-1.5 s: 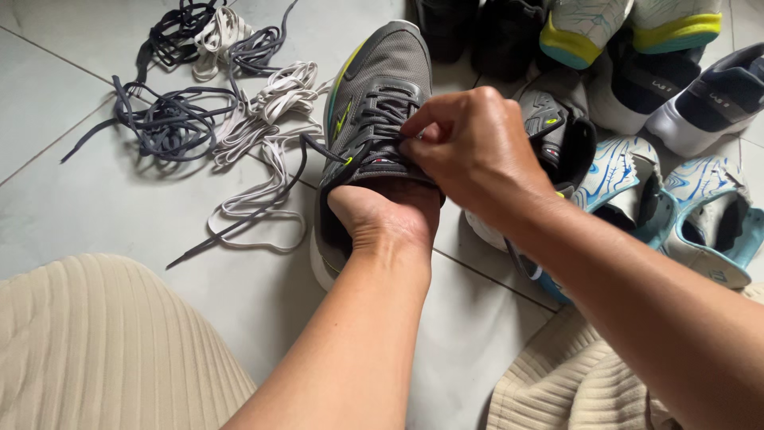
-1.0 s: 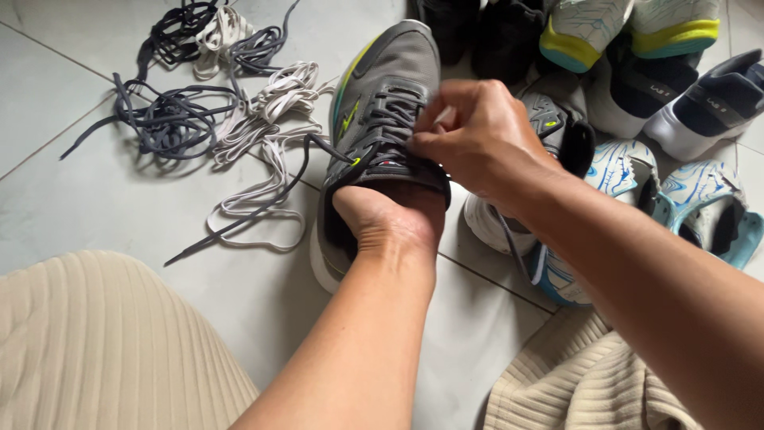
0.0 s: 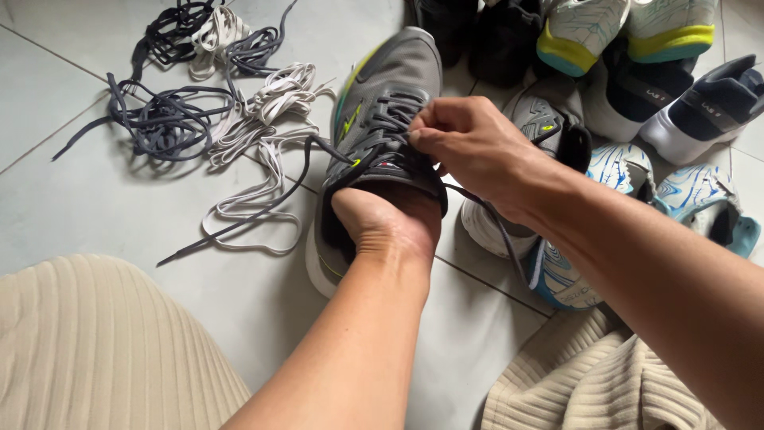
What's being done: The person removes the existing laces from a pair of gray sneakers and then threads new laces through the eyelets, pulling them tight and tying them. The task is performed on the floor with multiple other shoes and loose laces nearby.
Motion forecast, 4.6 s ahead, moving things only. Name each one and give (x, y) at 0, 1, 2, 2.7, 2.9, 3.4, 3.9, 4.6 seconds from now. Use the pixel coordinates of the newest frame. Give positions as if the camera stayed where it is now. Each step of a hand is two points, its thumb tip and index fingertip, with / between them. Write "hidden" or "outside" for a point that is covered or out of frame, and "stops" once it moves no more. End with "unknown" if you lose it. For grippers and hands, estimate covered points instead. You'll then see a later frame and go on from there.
gray sneaker with lime accents: (380, 155) (399, 156) (397, 202) (399, 200) (397, 200) stops
dark gray shoelace: (389, 131) (365, 144) (388, 149) (393, 147) (393, 151) (401, 148) (406, 151) (431, 92)
left hand: (360, 156)/(381, 120) (440, 157)/(470, 161) (389, 177)/(361, 199) (391, 192)/(354, 174) (388, 193)/(353, 183) (383, 178)/(363, 198) (339, 145)/(308, 159) outside/(489, 20)
right hand: (408, 131)/(414, 151) (427, 152)/(427, 140) (449, 154)/(448, 168) (441, 175)/(445, 141) (444, 165)/(444, 156) (463, 149)/(467, 167) (473, 138)/(472, 150) outside

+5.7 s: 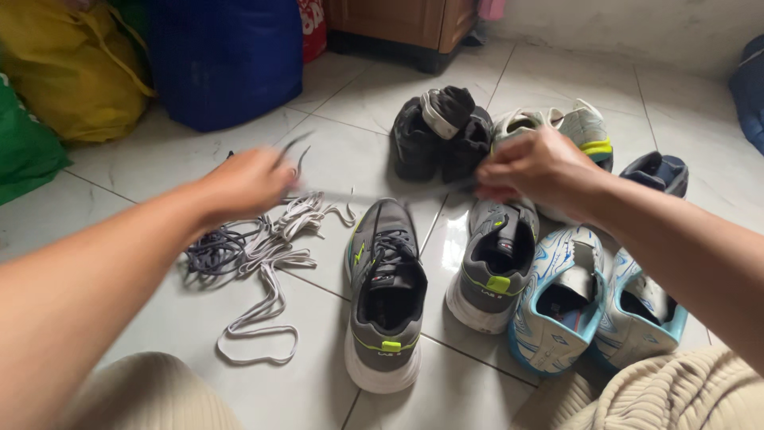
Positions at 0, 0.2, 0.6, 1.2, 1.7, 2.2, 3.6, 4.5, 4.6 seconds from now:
gray sneaker with lime accents: (386, 293) (386, 293) (400, 275) (375, 298) (404, 342) (411, 340) (334, 310) (348, 395) (351, 395)
dark gray shoelace: (392, 227) (395, 247) stops
left hand: (294, 172)/(295, 188) (259, 242)/(235, 232) (382, 283)/(364, 282) (361, 311)/(354, 315) (387, 338)/(363, 355) (375, 343)/(358, 336) (289, 272)/(251, 282) (341, 395)/(312, 399) (345, 393)/(313, 406)
right hand: (482, 176)/(479, 175) (498, 222)/(498, 221) (411, 277)/(405, 236) (391, 294)/(364, 258) (422, 319)/(407, 296) (436, 329)/(432, 308) (338, 272)/(378, 260) (380, 380)/(398, 363) (386, 373)/(402, 361)

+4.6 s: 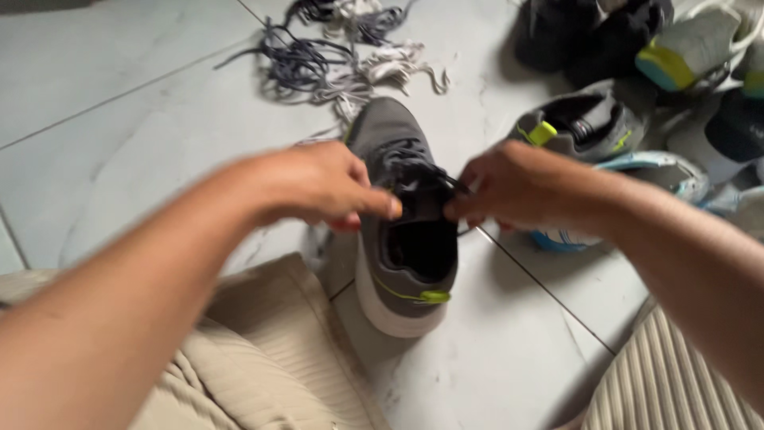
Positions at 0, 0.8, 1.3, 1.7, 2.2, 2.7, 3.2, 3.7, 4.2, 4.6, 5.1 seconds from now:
gray sneaker with lime accents: (405, 217) (413, 212) (412, 200) (418, 196) (425, 196) stops
dark gray shoelace: (406, 165) (409, 161) (417, 141) (417, 141) (427, 132) (450, 143) (456, 126) (459, 120) (461, 98) (452, 113) (445, 109)
left hand: (400, 212)/(363, 216) (385, 203)/(371, 215) (402, 180)/(372, 202) (404, 178)/(372, 186) (396, 156)/(384, 152) (448, 86)/(454, 109) (447, 94)/(450, 115) (477, 104)/(479, 115) (459, 69)/(461, 85) (453, 94)/(449, 87) (431, 112)/(414, 108)
right hand: (447, 214)/(465, 214) (503, 170)/(514, 168) (460, 194)/(462, 162) (458, 180)/(466, 154) (493, 133)/(479, 139) (475, 142)/(473, 137) (474, 114)/(470, 109) (450, 79)/(446, 66) (466, 91)/(471, 94) (449, 122)/(450, 101) (439, 110)/(438, 107)

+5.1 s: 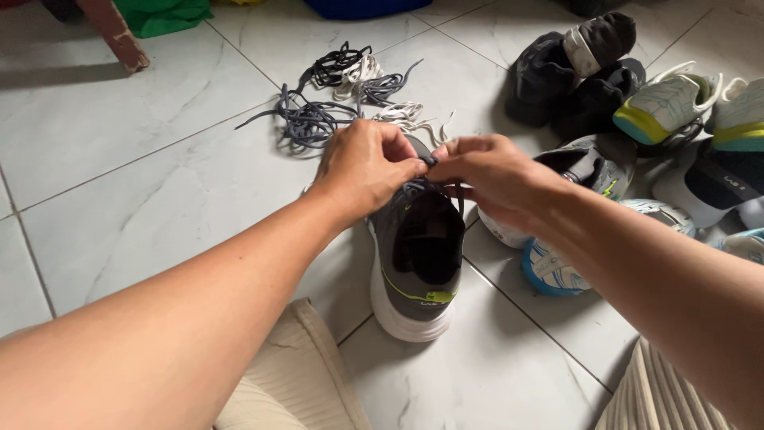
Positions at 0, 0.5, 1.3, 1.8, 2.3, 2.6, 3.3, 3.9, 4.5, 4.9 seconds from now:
gray sneaker with lime accents: (415, 242) (415, 242) (415, 242) (414, 231) (414, 206) (420, 185) (354, 181) (154, 177) (190, 188) (226, 202)
dark gray shoelace: (430, 167) (421, 186) (427, 186) (221, 154) stops
left hand: (421, 168)/(407, 164) (387, 184)/(386, 190) (379, 176)/(378, 182) (417, 233)/(375, 214) (399, 219)/(377, 197) (415, 204)/(389, 176) (355, 204)/(332, 202) (216, 183)/(191, 182) (240, 211)/(214, 210) (317, 155)/(288, 116)
right hand: (429, 165)/(428, 163) (473, 184)/(472, 179) (491, 178)/(488, 181) (446, 224)/(465, 201) (457, 214)/(471, 182) (447, 226)/(430, 181) (404, 164)/(416, 155) (245, 151)/(264, 137) (268, 178)/(276, 161) (450, 148)/(474, 120)

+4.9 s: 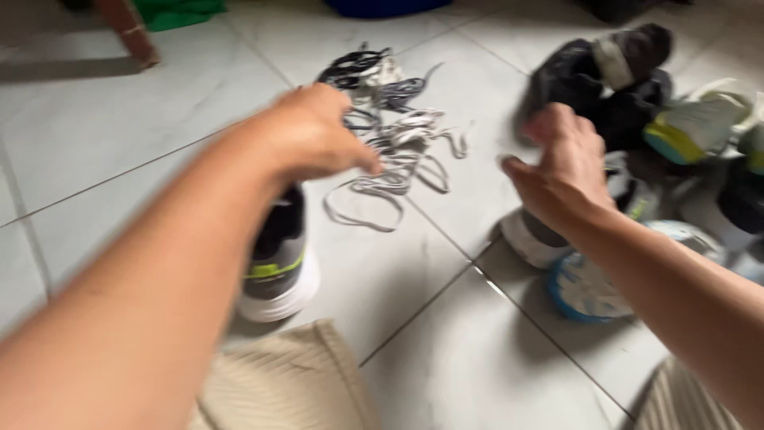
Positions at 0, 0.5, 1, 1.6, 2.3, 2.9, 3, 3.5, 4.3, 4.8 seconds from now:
gray sneaker with lime accents: (561, 221) (507, 241) (468, 251) (465, 247) (465, 264) (473, 249) (471, 245) (474, 250) stops
dark gray shoelace: (402, 91) (402, 91) (402, 91) (402, 91) (402, 91) (402, 91) (402, 91) (402, 91) (400, 103) (429, 44)
left hand: (372, 172)/(341, 131) (489, 237)/(443, 233) (469, 246)/(431, 231) (445, 236)/(424, 229) (447, 240)/(437, 247) (463, 229)/(441, 228) (459, 228)/(440, 226) (415, 117)/(402, 128) (394, 110)/(390, 103) (446, 56)/(437, 49)
right hand: (502, 168)/(528, 140) (506, 314)/(498, 270) (499, 263)/(517, 207) (504, 255)/(521, 218) (492, 195)/(485, 185) (502, 186)/(499, 171) (501, 184)/(495, 176) (420, 80)/(414, 76) (404, 116)/(408, 107) (433, 24)/(442, 47)

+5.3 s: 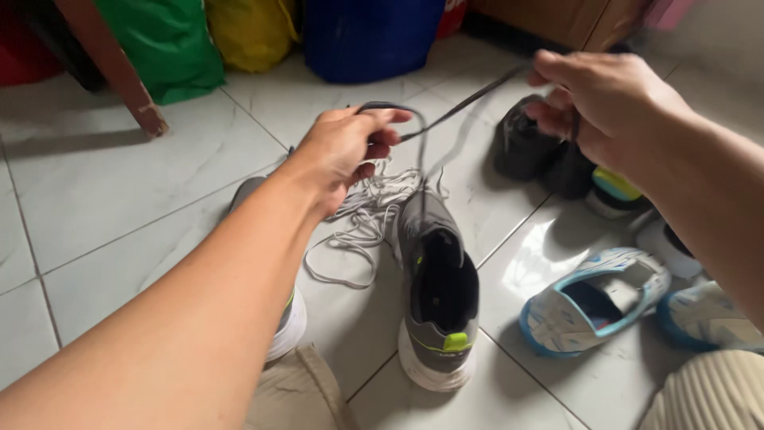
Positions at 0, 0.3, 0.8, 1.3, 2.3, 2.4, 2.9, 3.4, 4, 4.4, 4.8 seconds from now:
gray sneaker with lime accents: (436, 287) (436, 287) (436, 287) (436, 287) (436, 287) (436, 287) (443, 294) (429, 300) (444, 302) stops
dark gray shoelace: (442, 119) (497, 131) (477, 79) (551, 119) (446, 191) (438, 197) (421, 199) (447, 175) (416, 196) (408, 198) (409, 198)
left hand: (385, 117)/(404, 123) (327, 103)/(349, 110) (474, 83)/(467, 86) (400, 143)/(401, 157) (426, 203)/(433, 206) (429, 231)/(426, 238) (432, 284)/(391, 230) (430, 256)/(400, 228) (436, 252)/(402, 230) (442, 251)/(404, 235) (437, 243)/(402, 232)
right hand: (543, 54)/(537, 81) (661, 81)/(649, 106) (507, 86)/(486, 96) (709, 82)/(702, 95) (441, 222)/(436, 228) (436, 241)/(434, 243) (446, 257)/(444, 252) (440, 206)/(435, 204) (420, 223)/(423, 222) (416, 226)/(420, 220) (418, 232)/(417, 228)

